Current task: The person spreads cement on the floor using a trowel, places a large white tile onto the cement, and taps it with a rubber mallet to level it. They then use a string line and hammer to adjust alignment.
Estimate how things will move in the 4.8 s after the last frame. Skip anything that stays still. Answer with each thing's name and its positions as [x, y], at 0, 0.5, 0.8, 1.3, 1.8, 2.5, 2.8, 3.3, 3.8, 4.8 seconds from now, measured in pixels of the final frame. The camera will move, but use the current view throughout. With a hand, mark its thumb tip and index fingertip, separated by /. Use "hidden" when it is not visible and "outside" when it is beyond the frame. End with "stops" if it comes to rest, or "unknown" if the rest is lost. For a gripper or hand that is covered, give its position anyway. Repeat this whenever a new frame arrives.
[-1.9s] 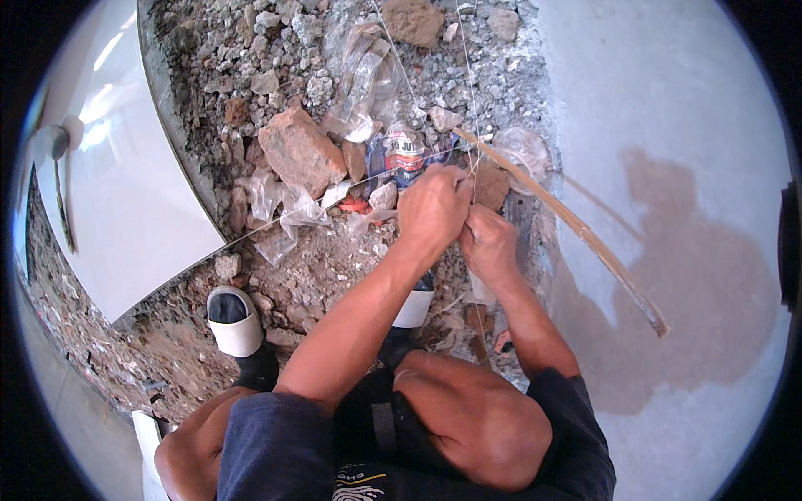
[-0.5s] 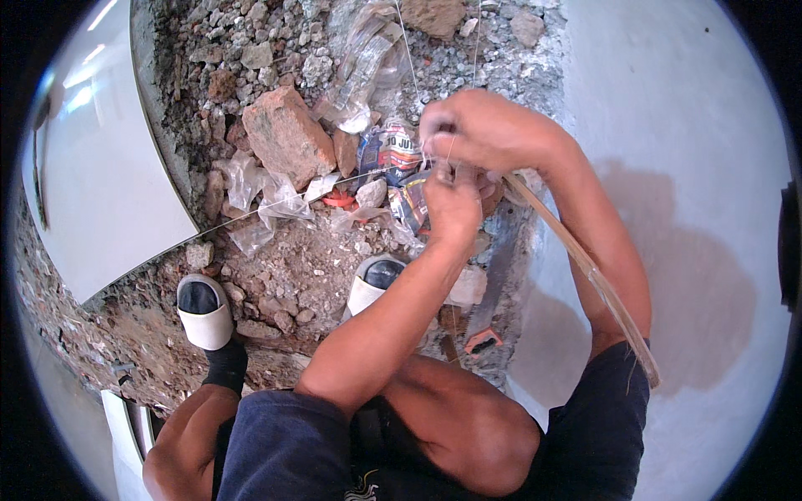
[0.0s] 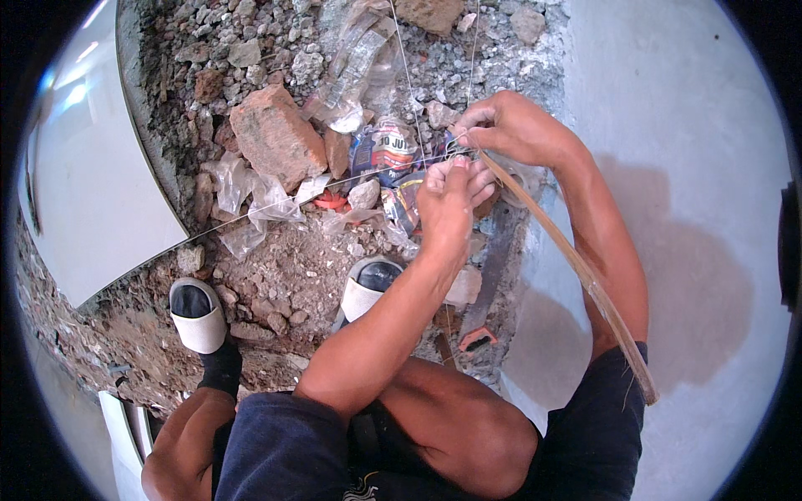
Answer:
white string line: [326, 188] [328, 187] [330, 187] [333, 184] [334, 184] [332, 185] [333, 181] [258, 210] [285, 190] [332, 183]
left hand: [459, 157]/[467, 162] [455, 161]/[466, 163] [454, 159]/[466, 161] [453, 157]/[464, 158] [466, 167]/[458, 162] [464, 155]/[469, 146] [464, 152]/[462, 149] [446, 124]/[452, 111] [415, 163]/[417, 155] [462, 163]/[466, 150]
right hand: [468, 139]/[462, 131] [468, 148]/[477, 148] [470, 160]/[472, 151] [468, 140]/[467, 127] [544, 122]/[534, 131] [496, 167]/[489, 150] [497, 158]/[501, 154] [491, 171]/[492, 165] [492, 164]/[499, 147] [487, 198]/[518, 161]

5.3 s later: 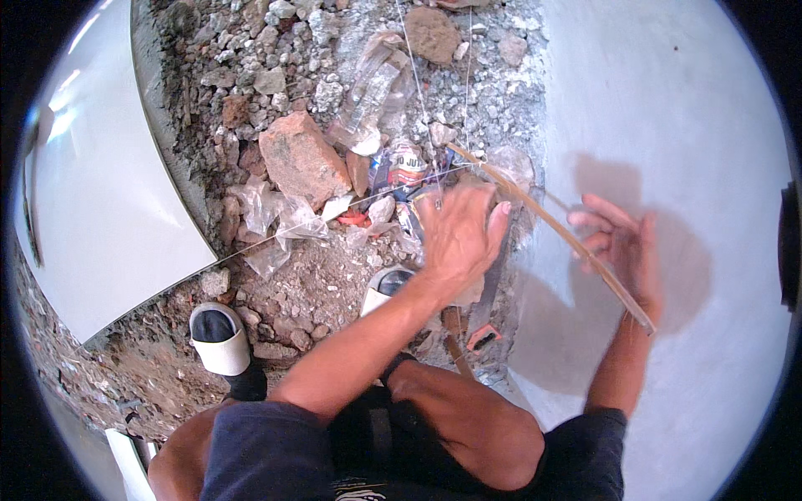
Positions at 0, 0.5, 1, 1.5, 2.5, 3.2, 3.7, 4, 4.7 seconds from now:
thin bamboo stake: [560, 229] [533, 229] [535, 235] [559, 231] stops
white string line: [348, 204] [350, 219] [358, 217] [297, 223] [336, 215] [303, 216] [302, 216] [291, 221] [303, 228]
left hand: [500, 200]/[487, 183] [508, 182]/[503, 190] [496, 174]/[501, 186] [425, 197]/[420, 183] [424, 184]/[420, 177] [409, 193]/[404, 175] [395, 211]/[391, 179] [390, 207]/[381, 176] [394, 229]/[390, 196]
right hand: [623, 214]/[580, 196] [567, 292]/[558, 255] [566, 287]/[556, 253] [606, 202]/[593, 197] [479, 162]/[477, 160] [496, 157]/[491, 153] [472, 199]/[476, 189] [459, 203]/[465, 186] [414, 198]/[410, 174]

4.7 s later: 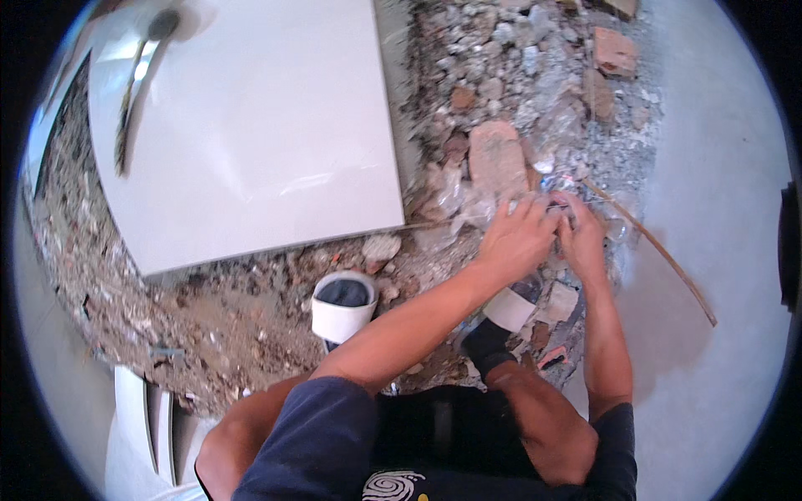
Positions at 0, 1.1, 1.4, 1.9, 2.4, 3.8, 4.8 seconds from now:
white string line: [470, 219] [498, 202] stops
hatchet with dark handle: [165, 353] [165, 353] [165, 353] [165, 353] [165, 353] [136, 357] [715, 382]
left hand: [547, 237]/[551, 210] [399, 92]/[398, 69] [500, 211]/[500, 192] [519, 101]/[503, 73] [264, 311]/[265, 299] [179, 378]/[170, 375] [684, 293]/[698, 246]
right hand: [561, 216]/[561, 196] [541, 255]/[545, 240] [548, 260]/[551, 246] [555, 202]/[548, 182] [506, 377]/[500, 342] [578, 388]/[586, 348] [706, 379]/[705, 358]

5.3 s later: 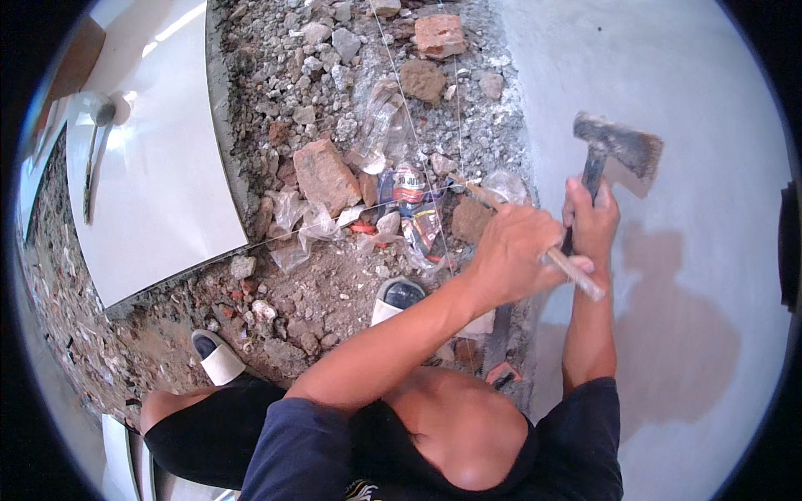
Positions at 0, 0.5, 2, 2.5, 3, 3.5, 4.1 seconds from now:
thin bamboo stake: [533, 235] [518, 234] [535, 215] [535, 209] stops
hatchet with dark handle: [595, 169] [579, 120] [644, 328] [676, 348] [671, 346] [660, 348] [632, 312]
left hand: [582, 273]/[545, 252] [578, 295]/[540, 272] [603, 228]/[570, 226] [602, 217]/[570, 221] [601, 214]/[570, 220] stops
right hand: [576, 182]/[577, 184] [555, 102]/[547, 129] [639, 348]/[647, 315] [667, 348]/[674, 307] [675, 349]/[670, 306] [669, 360]/[665, 310] [643, 331]/[638, 299]

